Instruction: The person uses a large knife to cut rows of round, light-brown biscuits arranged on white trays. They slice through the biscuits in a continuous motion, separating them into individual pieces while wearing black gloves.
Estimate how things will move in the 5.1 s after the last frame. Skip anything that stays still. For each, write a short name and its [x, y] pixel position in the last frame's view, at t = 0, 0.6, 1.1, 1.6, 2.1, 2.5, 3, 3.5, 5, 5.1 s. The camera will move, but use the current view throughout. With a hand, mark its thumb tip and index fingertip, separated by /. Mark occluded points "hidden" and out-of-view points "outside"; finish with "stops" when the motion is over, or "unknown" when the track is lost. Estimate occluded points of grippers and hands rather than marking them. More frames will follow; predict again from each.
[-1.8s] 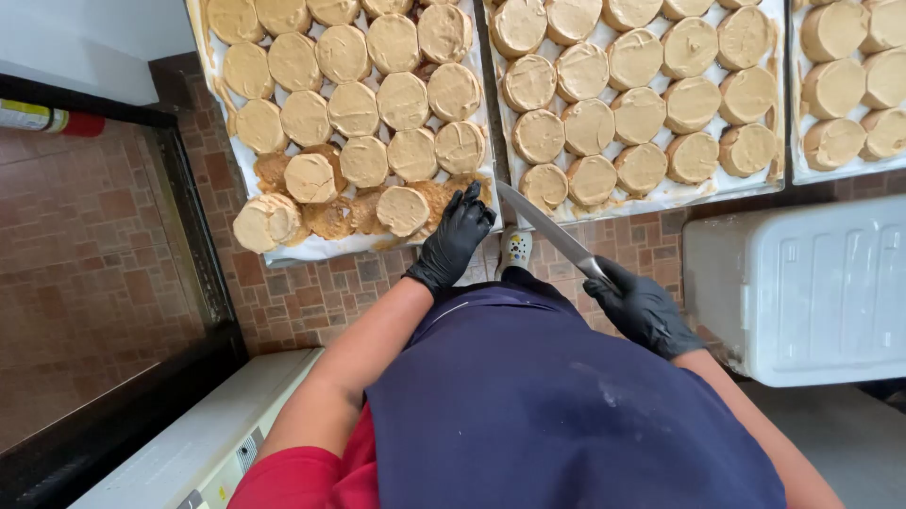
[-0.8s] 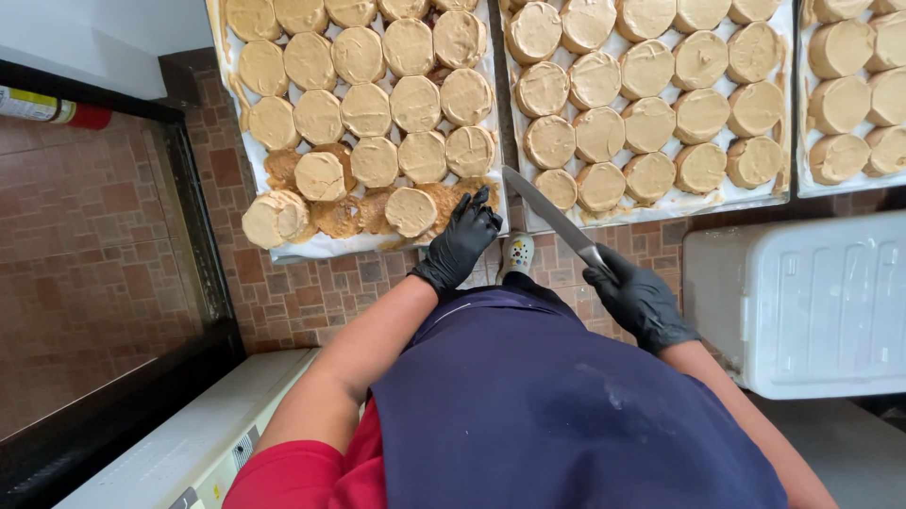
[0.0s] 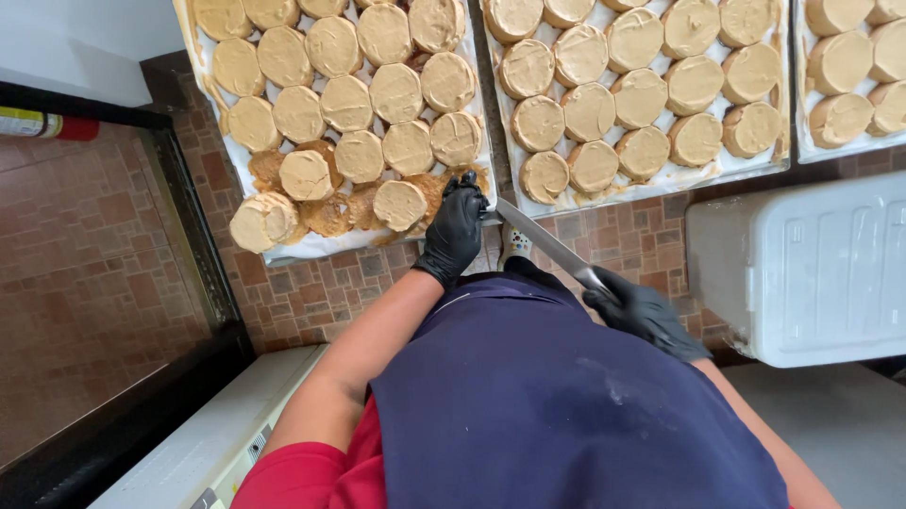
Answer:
large steel knife: [553, 247] [537, 242] [539, 246] [537, 246] [531, 224] [533, 223] [534, 223] [531, 227] [513, 218] [515, 219]
left hand: [476, 201]/[480, 198] [473, 207]/[479, 198] [473, 205]/[483, 206] [492, 220]/[491, 193] [481, 140]/[440, 103] [486, 142]/[440, 100] [484, 151]/[443, 101] [477, 158]/[444, 105] [466, 149]/[445, 105] [466, 150]/[445, 107]
right hand: [587, 292]/[593, 264] [558, 286]/[566, 255] [561, 296]/[571, 262] [551, 291]/[562, 264] [546, 267]/[556, 241] [557, 270]/[566, 242] [551, 267]/[560, 237] [553, 277]/[559, 244] [519, 252]/[528, 233] [518, 253]/[527, 234]

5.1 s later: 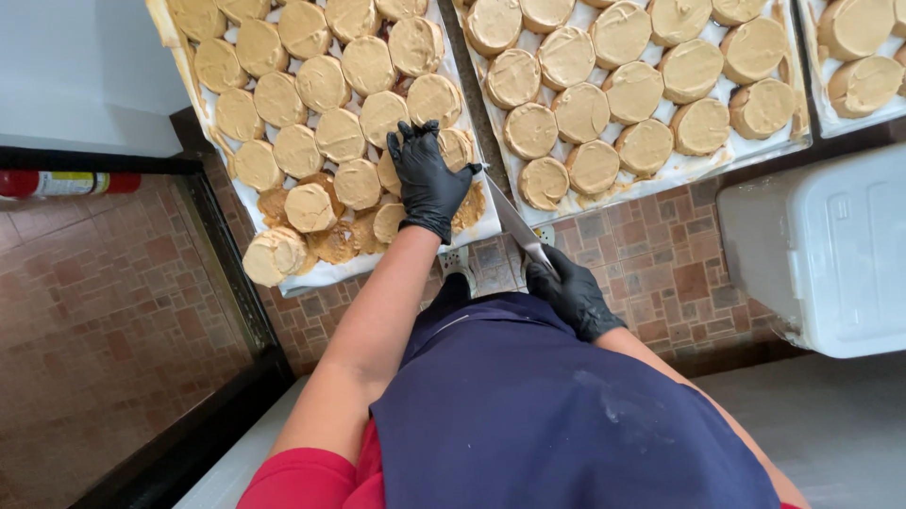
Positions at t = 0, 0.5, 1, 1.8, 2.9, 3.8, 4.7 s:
large steel knife: [521, 230] [523, 223] [514, 225] [514, 222] [523, 217] [521, 193] [517, 189]
round light-brown frosted biscuit: [453, 148] [453, 148] [453, 148] [460, 153] [466, 201] [451, 211] [451, 211]
left hand: [465, 167]/[438, 128] [469, 165]/[439, 127] [472, 164]/[438, 130] [475, 157]/[450, 115] [479, 219]/[460, 172] [447, 133]/[414, 90] [460, 150]/[423, 66]
right hand: [527, 265]/[536, 244] [530, 257]/[537, 237] [526, 257]/[534, 235] [529, 256]/[538, 226] [539, 252]/[543, 224] [555, 250]/[561, 209] [542, 238]/[546, 195]

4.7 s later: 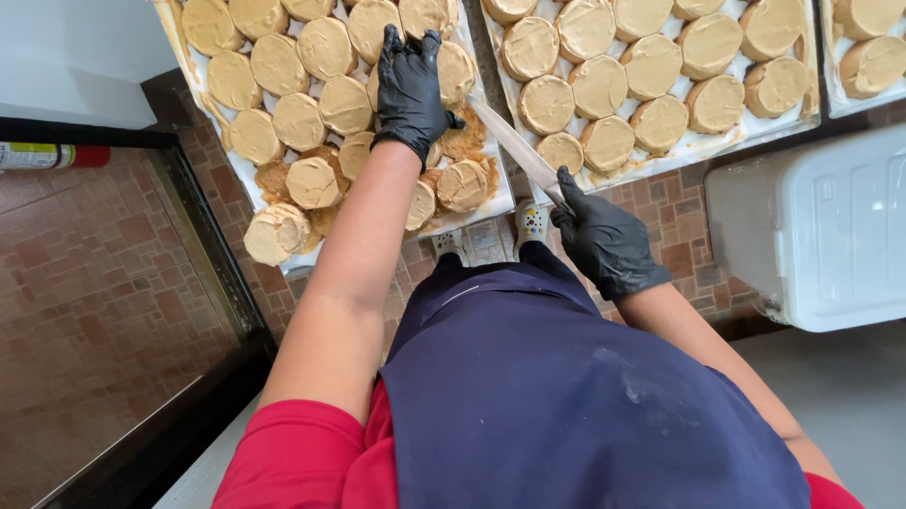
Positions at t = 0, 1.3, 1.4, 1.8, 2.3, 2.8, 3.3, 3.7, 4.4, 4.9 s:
large steel knife: [532, 164] [529, 174] [520, 170] [512, 168] [518, 176] [509, 172] [526, 177] [530, 163] stops
left hand: [467, 123]/[431, 31] [456, 116]/[428, 30] [455, 117]/[430, 30] [446, 116]/[431, 31] [431, 103]/[428, 26] [432, 109]/[429, 27] [444, 119]/[425, 27] [443, 41]/[405, 19] [438, 38]/[418, 30] [436, 40]/[411, 23]
right hand: [558, 214]/[562, 170] [557, 229]/[558, 181] [545, 222]/[546, 177] [538, 223]/[541, 175] [546, 230]/[544, 186] [528, 218]/[531, 175] [552, 231]/[556, 188] [551, 216]/[560, 173] [549, 229]/[557, 178] [543, 215]/[552, 171]

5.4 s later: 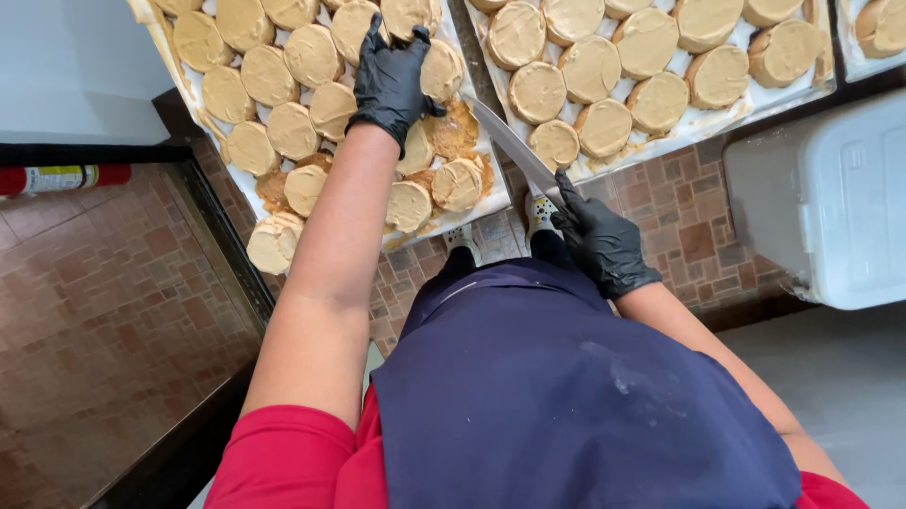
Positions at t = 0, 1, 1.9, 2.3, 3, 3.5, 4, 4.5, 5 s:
left hand: [438, 102]/[422, 26] [457, 89]/[418, 23] [465, 87]/[424, 19] [462, 85]/[422, 18] [454, 87]/[418, 20] [454, 87]/[420, 17] [456, 87]/[423, 19] [456, 87]/[420, 23] [458, 79]/[420, 21]
right hand: [555, 220]/[558, 175] [540, 206]/[545, 166] [543, 203]/[548, 163] [543, 201]/[547, 164] [544, 200]/[548, 161] [545, 202]/[549, 164] [542, 198]/[547, 164] [547, 202]/[554, 165] [560, 228]/[563, 183]

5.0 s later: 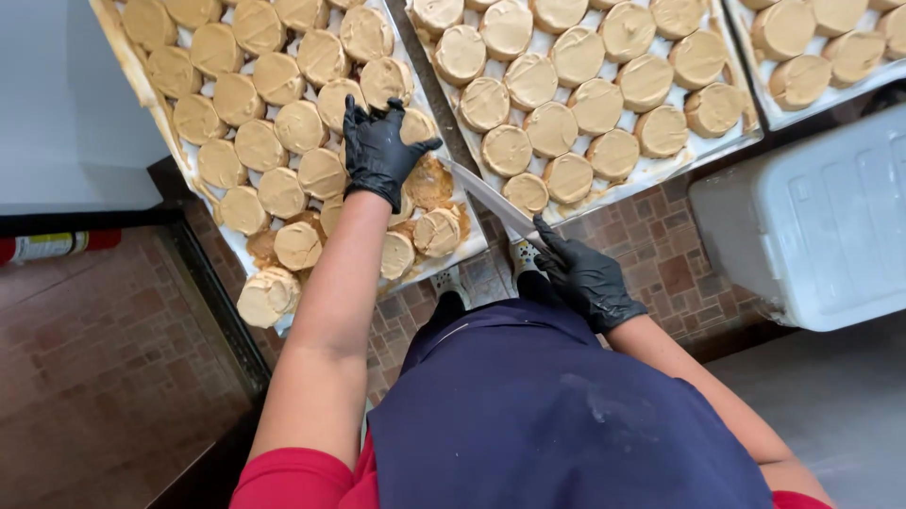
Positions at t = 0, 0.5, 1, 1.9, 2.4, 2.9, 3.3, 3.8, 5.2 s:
large steel knife: [504, 211] [496, 211] [482, 207] [510, 207] [502, 196] [526, 169] [517, 122] [511, 89] [477, 127]
left hand: [436, 139]/[399, 92] [448, 143]/[401, 100] [443, 142]/[402, 108] [439, 144]/[403, 98] [440, 144]/[402, 94] [445, 136]/[398, 97] [442, 139]/[397, 103] [441, 141]/[398, 108] [154, 259]/[129, 240]
right hand: [537, 268]/[536, 227] [530, 260]/[528, 220] [507, 248]/[507, 214] [545, 255]/[541, 214] [536, 244]/[535, 205] [574, 219]/[564, 172] [572, 144]/[541, 109] [573, 87]/[539, 62] [527, 210]/[522, 171]

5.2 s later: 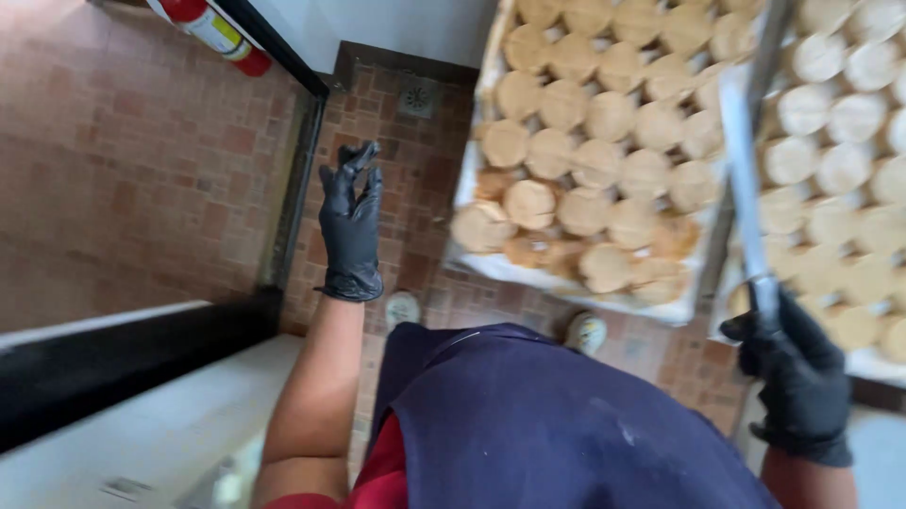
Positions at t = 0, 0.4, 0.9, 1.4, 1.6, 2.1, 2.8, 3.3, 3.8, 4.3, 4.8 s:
large steel knife: [749, 226] [694, 272] [605, 274] [499, 290] [389, 300] [299, 219] [342, 200] [337, 198] [340, 196] [344, 204] [325, 202]
white paper-lined tray of biscuits: [616, 120] [616, 120] [616, 120] [616, 120] [616, 120] [616, 120] [616, 120] [496, 47] [513, 52] [520, 49] [533, 41]
left hand: [374, 181]/[366, 154] [321, 141]/[326, 131] [391, 112]/[401, 100] [413, 158]/[449, 149] [417, 144]/[452, 143] [435, 137]/[456, 144] [424, 189]/[476, 173] [422, 182]/[475, 173] [439, 180]/[482, 173] [432, 181]/[481, 176] [434, 157]/[446, 161]
right hand: [761, 331]/[767, 289] [698, 267]/[672, 239] [586, 277]/[601, 255] [418, 307]/[484, 322] [302, 286]/[355, 323] [210, 204]/[260, 238] [282, 196]/[322, 216] [280, 193]/[323, 215] [286, 192]/[326, 213] [291, 199]/[330, 221] [261, 202]/[308, 221]

